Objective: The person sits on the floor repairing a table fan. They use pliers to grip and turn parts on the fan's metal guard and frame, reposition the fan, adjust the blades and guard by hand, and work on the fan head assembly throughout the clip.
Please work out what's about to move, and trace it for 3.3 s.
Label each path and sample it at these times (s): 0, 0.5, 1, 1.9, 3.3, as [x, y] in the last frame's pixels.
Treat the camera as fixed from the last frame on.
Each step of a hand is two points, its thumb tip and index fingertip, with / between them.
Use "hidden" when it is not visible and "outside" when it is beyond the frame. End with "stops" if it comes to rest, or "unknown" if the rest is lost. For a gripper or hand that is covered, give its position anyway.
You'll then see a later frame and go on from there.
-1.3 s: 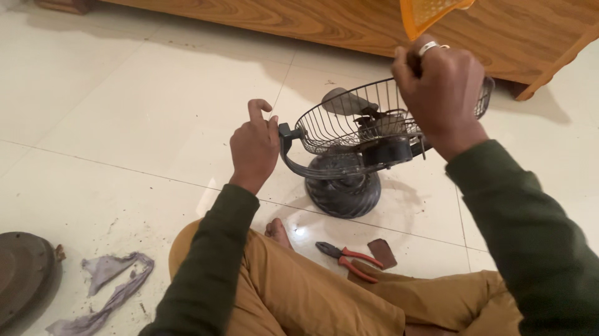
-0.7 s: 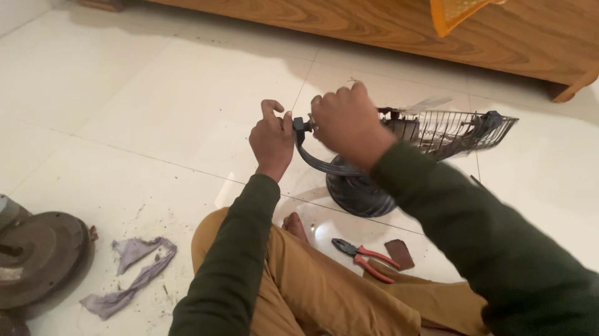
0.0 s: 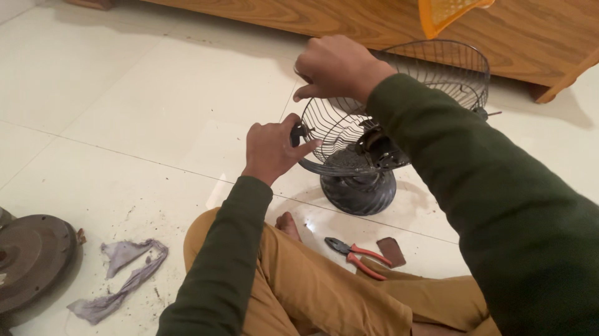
long thin metal screw: hidden hidden [281, 134] [255, 144] [254, 141]
left hand: [318, 138]/[296, 126] [290, 128]/[282, 127] [272, 127]/[277, 103] [303, 125]/[303, 119] [327, 125]/[301, 117]
right hand: [302, 99]/[320, 80] [307, 98]/[321, 80] [303, 97]/[313, 78] [292, 133]/[293, 118] [345, 140]/[358, 93]

